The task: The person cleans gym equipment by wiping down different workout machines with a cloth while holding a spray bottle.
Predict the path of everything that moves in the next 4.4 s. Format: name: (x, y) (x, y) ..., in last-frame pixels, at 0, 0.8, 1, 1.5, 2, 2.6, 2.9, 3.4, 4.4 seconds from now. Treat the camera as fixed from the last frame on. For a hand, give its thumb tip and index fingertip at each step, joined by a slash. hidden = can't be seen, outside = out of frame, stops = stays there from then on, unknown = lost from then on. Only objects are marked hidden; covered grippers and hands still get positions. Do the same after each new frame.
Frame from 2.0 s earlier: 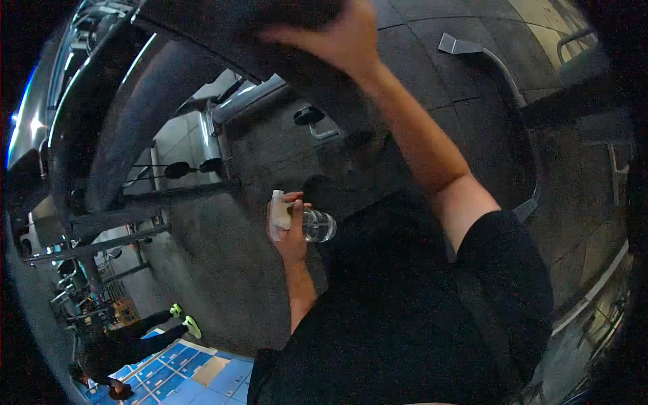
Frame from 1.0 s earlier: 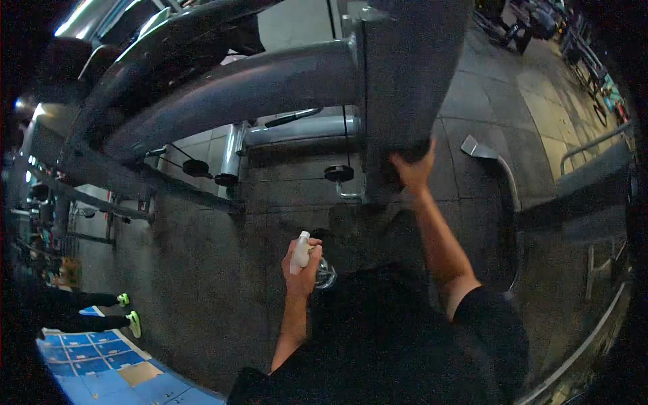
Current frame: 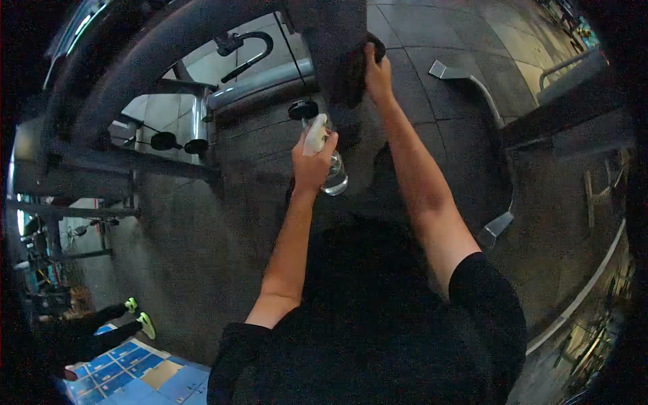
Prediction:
clear spray bottle with white nozzle: (326, 159) (316, 122) (311, 141) (295, 157) (290, 160) (292, 158) (286, 161) (300, 155) (301, 155)
dark cleaning cloth: (371, 53) (431, 125) (436, 56) (320, 43) (339, 111) (336, 58) (348, 112) (323, 61) (338, 75)
left hand: (334, 134)/(327, 129) (325, 106)/(317, 100) (316, 126)/(310, 125) (297, 143)/(293, 146) (292, 150)/(288, 152) (293, 145)/(289, 146) (288, 149)/(285, 151) (301, 142)/(297, 145) (302, 143)/(298, 146)
right hand: (365, 46)/(364, 51) (460, 133)/(452, 113) (423, 68)/(451, 46) (324, 64)/(309, 46) (339, 125)/(329, 115) (319, 91)/(319, 77) (340, 129)/(336, 122) (311, 68)/(300, 49) (322, 89)/(317, 79)

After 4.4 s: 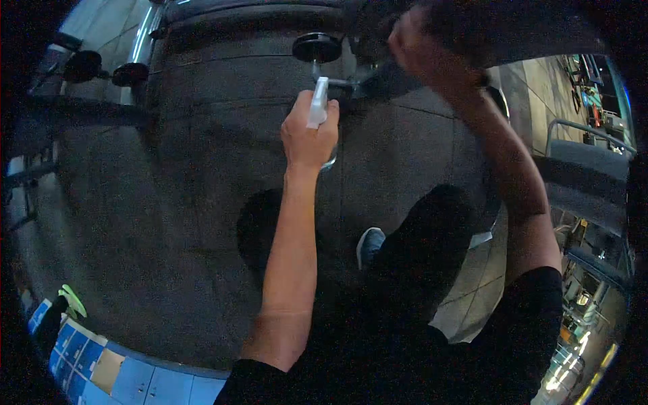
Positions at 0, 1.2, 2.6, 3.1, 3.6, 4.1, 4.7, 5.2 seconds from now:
clear spray bottle with white nozzle: (322, 122) (307, 140) (317, 158) (306, 162) (311, 165) (299, 165) (321, 166) (324, 163)
dark cleaning cloth: (446, 35) (392, 74) (454, 76) (412, 89) (416, 84) (414, 84) hidden (396, 83)
left hand: (332, 104)/(320, 105) (318, 112)/(307, 108) (325, 126)/(316, 123) (314, 132)/(306, 128) (316, 136)/(310, 133) (307, 131)/(299, 129) (327, 134)/(322, 133) (328, 133)/(323, 131)
right hand: (402, 36)/(406, 18) (368, 76)/(370, 66) (479, 69)/(468, 49) (414, 83)/(413, 75) (439, 85)/(420, 68) (406, 81)/(418, 79) unknown

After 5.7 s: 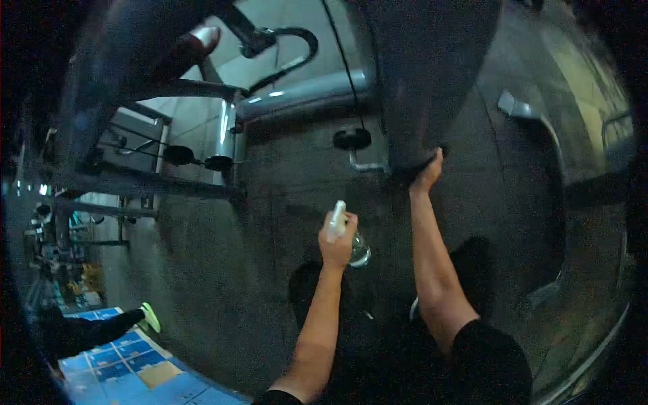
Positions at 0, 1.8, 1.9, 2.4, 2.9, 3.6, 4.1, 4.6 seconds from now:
clear spray bottle with white nozzle: (348, 238) (110, 200) (106, 202) (203, 255) (187, 272) (198, 264) (198, 245) (182, 259)
dark cleaning cloth: (425, 164) (570, 120) (589, 95) (111, 18) (84, 141) (102, 82) (93, 73) (106, 84)
left hand: (352, 219)/(351, 218) (91, 173)/(82, 162) (87, 174)/(79, 165) (195, 236)/(195, 227) (185, 256)/(185, 251) (196, 249)/(199, 243) (193, 230)/(190, 220) (178, 242)/(180, 236)
right hand: (442, 149)/(431, 141) (569, 135)/(605, 139) (574, 115)/(606, 122) (135, 88)/(91, 15) (85, 173)/(63, 152) (93, 101)/(99, 71) (75, 132)/(83, 87) (102, 105)/(94, 59)

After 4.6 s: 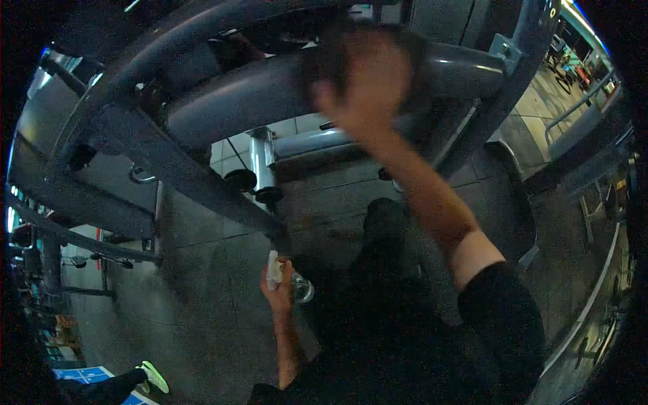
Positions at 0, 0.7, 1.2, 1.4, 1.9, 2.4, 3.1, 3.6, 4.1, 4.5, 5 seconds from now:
clear spray bottle with white nozzle: (290, 280) (299, 273) (297, 277) (311, 276) (308, 269) (319, 272) (302, 276) (302, 271) (288, 272) (286, 295) (289, 288)
dark cleaning cloth: (364, 69) (485, 73) (215, 89) (256, 72) (467, 59) (472, 66) (460, 55) (374, 64) (357, 73) (207, 122) (234, 96)
left hand: (285, 262)/(282, 257) (293, 258)/(290, 254) (295, 259)/(290, 256) (303, 260)/(299, 255) (305, 249)/(301, 245) (313, 254)/(311, 248) (296, 260)/(292, 256) (292, 257)/(290, 251) (288, 258)/(282, 252) (281, 278)/(276, 275) (290, 273)/(285, 270)
right hand: (318, 79)/(349, 35) (462, 83)/(489, 54) (159, 135)/(172, 95) (211, 128)/(221, 89) (441, 44)/(463, 40) (451, 71)/(469, 48) (423, 37)/(443, 43) (340, 112)/(346, 54) (323, 100)/(340, 41) (201, 170)/(170, 128) (221, 147)/(202, 87)

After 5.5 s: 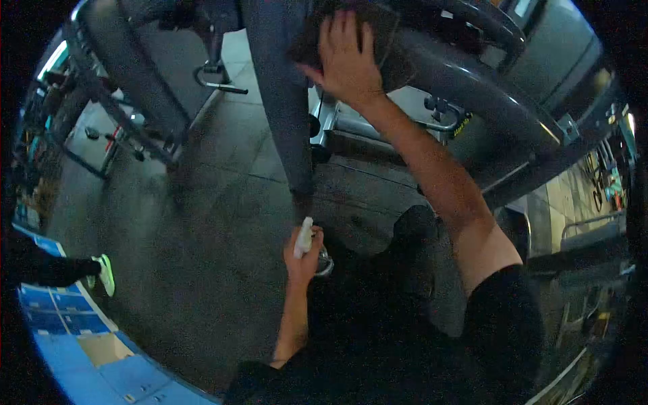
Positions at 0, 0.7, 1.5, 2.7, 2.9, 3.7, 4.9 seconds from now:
clear spray bottle with white nozzle: (314, 250) (319, 242) (344, 237) (291, 254) (298, 248) (291, 243) (284, 235)
dark cleaning cloth: (349, 46) (547, 130) (491, 71) (491, 123) (387, 90) (427, 103) (374, 95)
left hand: (319, 233)/(315, 229) (323, 224)/(321, 221) (348, 218)/(345, 215) (290, 234)/(281, 221) (298, 226)/(279, 211) (289, 226)/(280, 216) (275, 214)/(275, 207)
right hand: (298, 52)/(329, 20) (534, 107)/(545, 102) (458, 61)/(468, 53) (518, 131)/(510, 140) (406, 85)/(391, 82) (460, 106)/(439, 94) (395, 84)/(376, 86)

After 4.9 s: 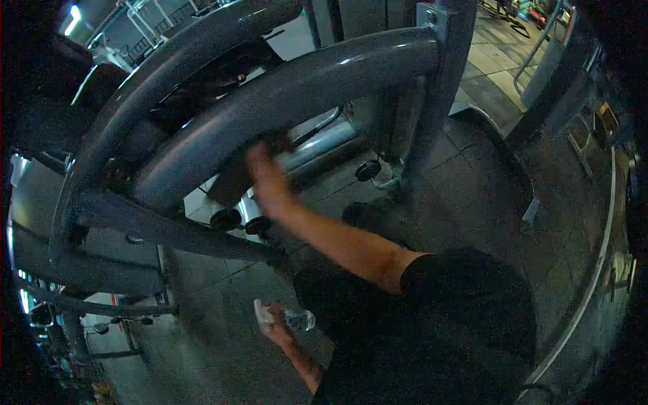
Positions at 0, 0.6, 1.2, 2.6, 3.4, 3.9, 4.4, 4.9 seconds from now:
clear spray bottle with white nozzle: (286, 317) (301, 302) (309, 288) (230, 244) (130, 236) (174, 305) (229, 332) (233, 339)
dark cleaning cloth: (248, 167) (446, 112) (418, 70) (392, 69) (400, 60) (169, 76) (120, 145) (74, 237)
left hand: (267, 309)/(263, 302) (290, 291)/(284, 283) (290, 279)/(291, 274) (233, 205)/(207, 184) (108, 209)/(90, 196) (157, 287)/(149, 280) (220, 320)/(215, 317) (228, 328)/(226, 324)
right hand: (252, 148)/(247, 152) (412, 123)/(457, 111) (377, 94)/(401, 56) (370, 99)/(396, 55) (385, 90)/(401, 52) (190, 77)/(162, 36) (106, 146)/(98, 104) (57, 251)/(58, 215)

